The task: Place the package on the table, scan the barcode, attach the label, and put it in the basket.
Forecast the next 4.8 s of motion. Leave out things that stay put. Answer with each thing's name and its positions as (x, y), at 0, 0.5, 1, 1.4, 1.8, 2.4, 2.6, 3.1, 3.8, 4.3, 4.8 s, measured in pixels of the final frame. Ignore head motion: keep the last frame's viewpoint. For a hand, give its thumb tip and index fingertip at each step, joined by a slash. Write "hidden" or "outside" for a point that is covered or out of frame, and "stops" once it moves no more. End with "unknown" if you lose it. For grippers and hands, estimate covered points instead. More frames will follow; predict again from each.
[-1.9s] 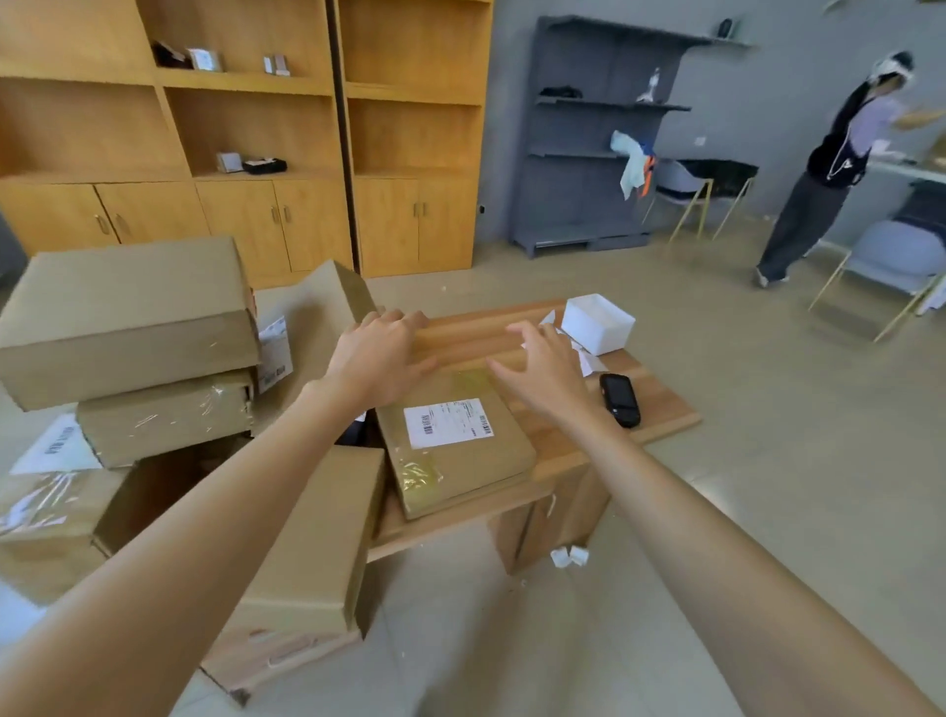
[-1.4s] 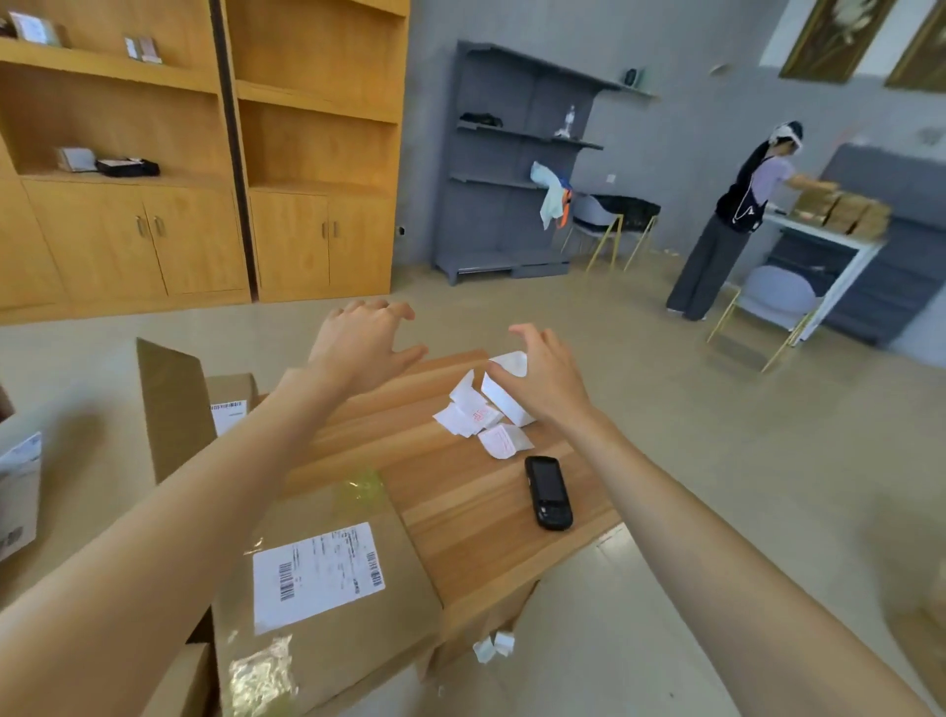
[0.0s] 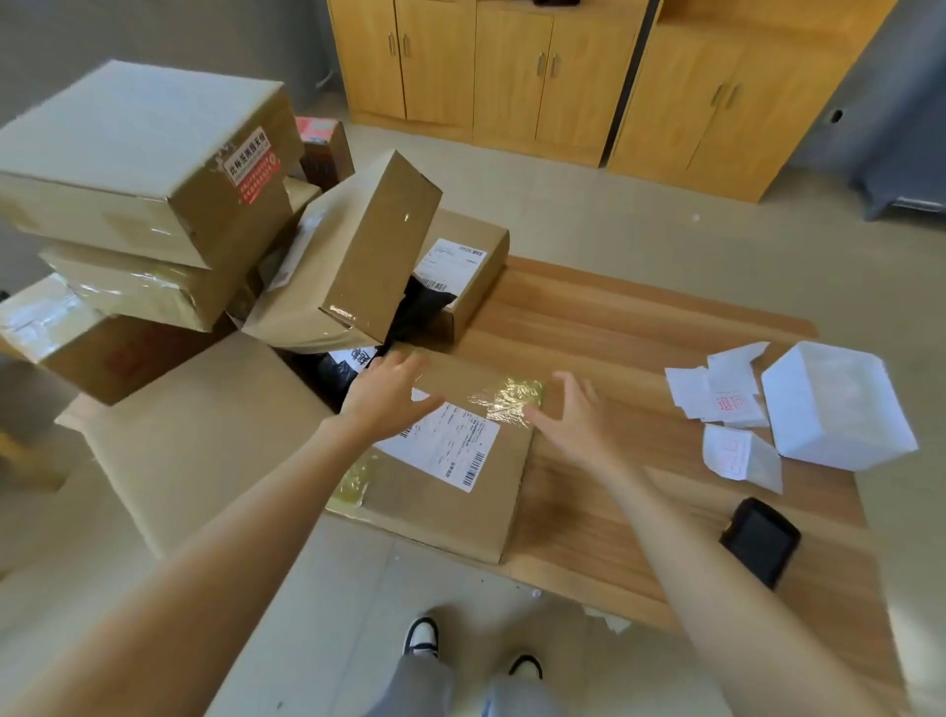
flat taped cardboard package with shipping label: (439, 451) (438, 449) (479, 446) (533, 430) (529, 429) (546, 423) (540, 402) (535, 407) (545, 390) (559, 397) (559, 397)
left hand: (444, 397)/(428, 364) (415, 422)/(376, 378) (455, 429)/(413, 375) (505, 420)/(456, 375) (509, 378)/(477, 336) (498, 384)/(465, 358) (479, 393)/(443, 375) (499, 398)/(451, 377) (506, 400)/(458, 386) (514, 404)/(467, 391) (520, 408)/(474, 391)
right hand: (522, 405)/(552, 372) (478, 449)/(540, 420) (516, 450)/(570, 436) (570, 428)/(612, 411) (583, 441)/(644, 449) (615, 420)/(645, 423) (601, 382)/(652, 364) (554, 442)/(591, 462) (612, 418)/(639, 432) (703, 550)/(788, 561) (706, 540)/(719, 547)

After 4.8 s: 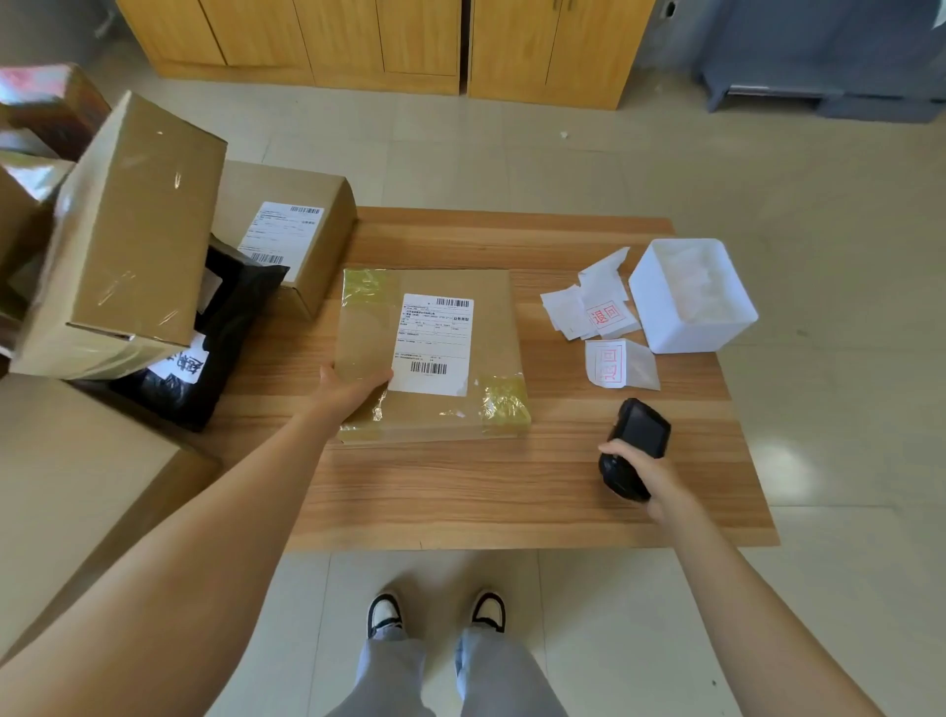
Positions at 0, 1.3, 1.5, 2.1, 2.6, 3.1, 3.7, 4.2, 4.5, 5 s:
black handheld barcode scanner: (634, 448) (422, 441) (424, 440) (589, 429) (598, 456) stops
white sticker with red characters: (616, 364) (616, 364) (616, 364) (616, 364) (616, 364) (616, 364) (616, 364) (611, 364) (602, 368) (581, 398)
left hand: (392, 373)/(343, 366) (394, 373)/(342, 371) (395, 374)/(342, 370) (395, 370)/(342, 369) (389, 373)/(340, 370) (390, 375)/(329, 358) (451, 332)/(430, 296) (541, 316)/(520, 282) (592, 325)/(571, 298) (594, 340)/(576, 322)
right hand: (596, 452)/(611, 453) (405, 468)/(427, 442) (405, 470)/(430, 439) (561, 439)/(597, 426) (568, 485)/(616, 455) (573, 482)/(624, 459) (583, 388)/(615, 360) (627, 361)/(654, 339) (624, 361)/(636, 336) (619, 370)/(614, 355)

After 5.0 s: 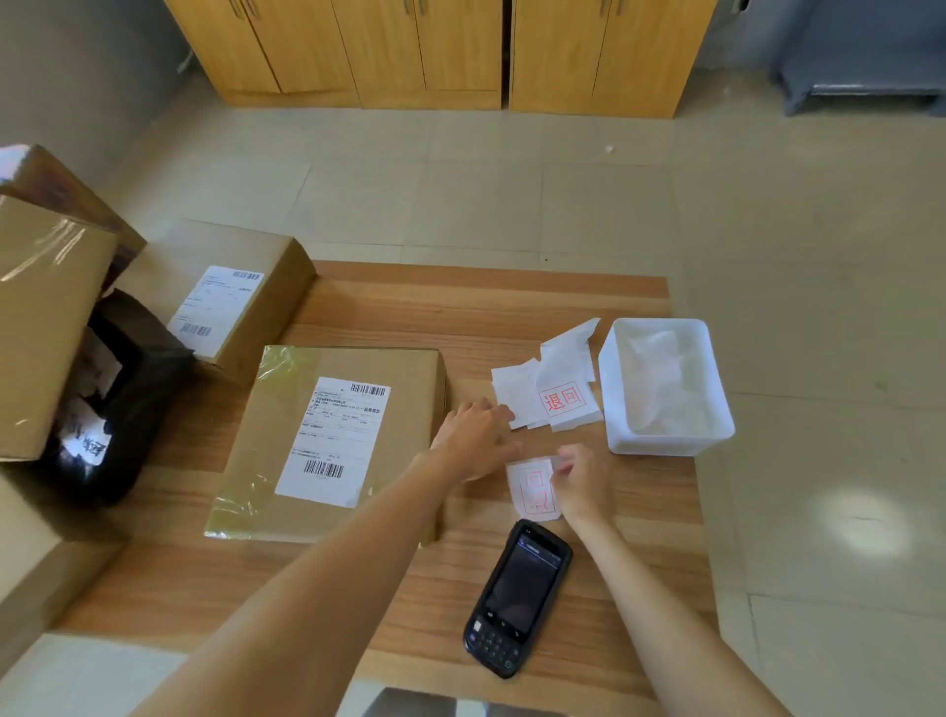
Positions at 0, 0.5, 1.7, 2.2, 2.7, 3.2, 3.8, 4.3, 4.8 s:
white sticker with red characters: (535, 486) (534, 461) (506, 374) (507, 374) (476, 377) (476, 367) (484, 367) (482, 350) (478, 329)
left hand: (520, 444)/(510, 413) (498, 446)/(498, 414) (497, 363)/(499, 355) (500, 348)/(495, 342) (493, 333)/(493, 330) (490, 339)/(485, 338) (487, 340)/(478, 343) (471, 324)/(462, 322) (453, 310)/(446, 308)
right hand: (564, 470)/(565, 449) (531, 480)/(553, 426) (503, 380)/(507, 383) (501, 369)/(508, 374) (503, 361)/(490, 350) (490, 359)/(490, 345) (493, 355)/(493, 358) (508, 355)/(511, 358) (518, 358)/(518, 359)

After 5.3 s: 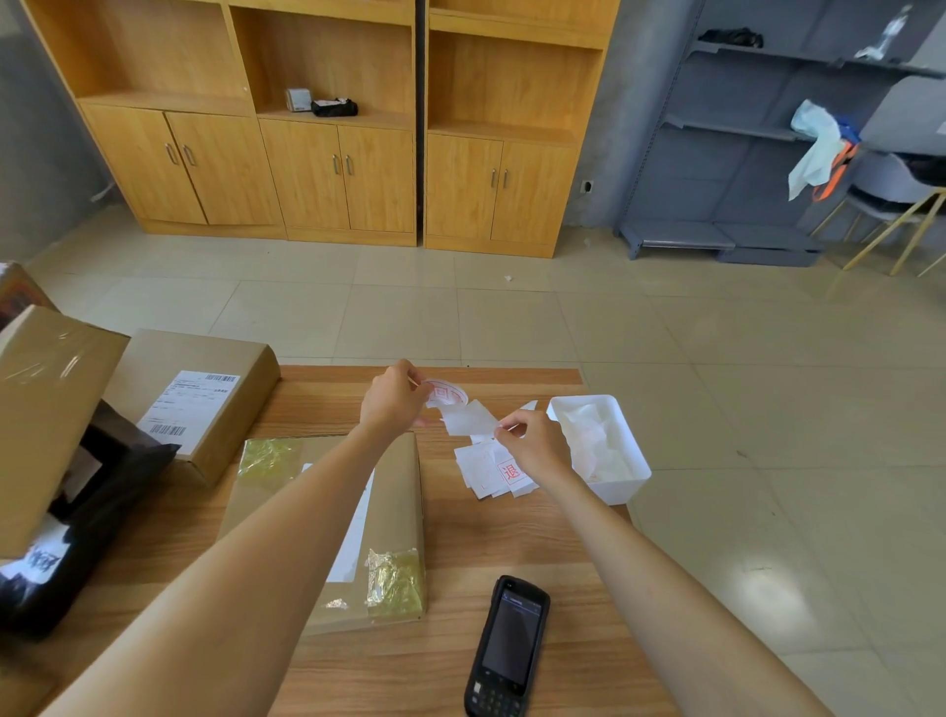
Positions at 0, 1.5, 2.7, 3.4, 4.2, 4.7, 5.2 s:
white sticker with red characters: (445, 395) (479, 427) (434, 433) (393, 474) (382, 509) (382, 545) (382, 568)
translucent sticker backing paper: (470, 421) (613, 419) (617, 437) stops
left hand: (422, 386)/(421, 385) (456, 413)/(449, 417) (418, 435)/(403, 433) (375, 451)/(340, 430) (360, 500)/(361, 499) (352, 540)/(345, 536) (352, 559)/(335, 547)
right hand: (499, 427)/(497, 429) (644, 439)/(640, 441) (463, 433)/(468, 426) (417, 455)/(401, 444) (394, 512)/(409, 493) (407, 550)/(418, 529) (407, 570)/(418, 545)

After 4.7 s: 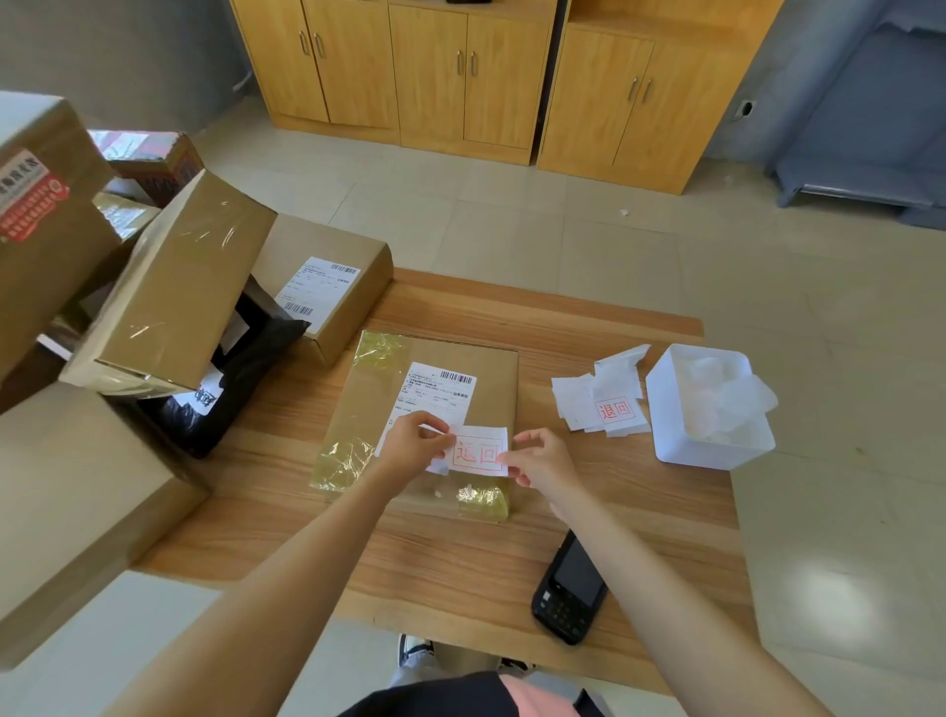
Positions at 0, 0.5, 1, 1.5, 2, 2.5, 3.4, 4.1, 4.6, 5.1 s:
flat taped cardboard package with shipping label: (421, 423) (421, 423) (421, 423) (421, 423) (421, 423) (421, 423) (425, 423) (427, 422) (433, 411) (396, 459)
white sticker with red characters: (477, 451) (475, 472) (473, 476) (475, 472) (476, 469) (470, 475) (477, 480) (481, 479) (498, 466) (484, 492)
left hand: (451, 440)/(445, 435) (448, 457)/(434, 443) (449, 459)/(439, 445) (466, 489)/(466, 449) (468, 504)/(455, 457) (460, 498)/(424, 459) (378, 402)/(355, 418) (383, 400)/(360, 420) (381, 397)/(355, 418) (337, 470)/(312, 492)
right hand: (501, 461)/(513, 445) (497, 479)/(511, 460) (492, 472)/(507, 458) (473, 487)/(482, 448) (468, 487)/(479, 470) (478, 485)/(501, 463) (477, 420)/(505, 438) (468, 430)/(495, 440) (478, 417)/(503, 420) (448, 449)/(473, 433)

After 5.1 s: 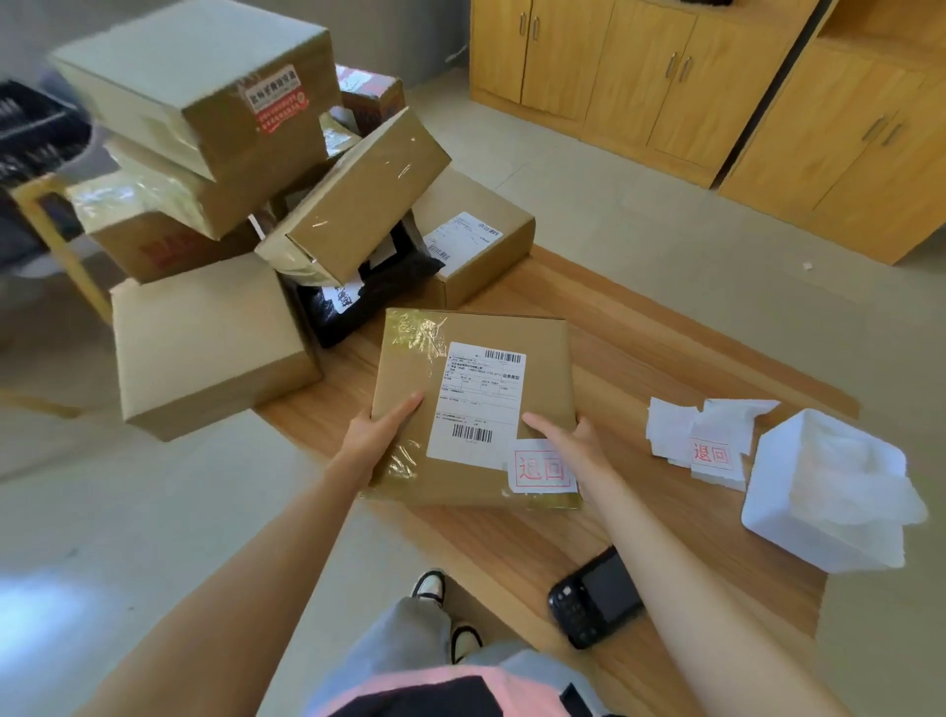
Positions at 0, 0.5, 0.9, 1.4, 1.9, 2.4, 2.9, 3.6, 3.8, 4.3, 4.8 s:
flat taped cardboard package with shipping label: (473, 407) (362, 472) (195, 532) outside outside outside outside outside outside outside outside
white sticker with red characters: (541, 467) (452, 506) (312, 530) outside outside outside outside outside outside outside outside
left hand: (422, 393)/(395, 407) (297, 485)/(281, 506) (99, 574)/(102, 604) outside outside outside outside outside outside outside outside
right hand: (523, 414)/(550, 413) (413, 465)/(438, 443) (250, 498)/(299, 451) outside outside outside outside outside outside outside outside

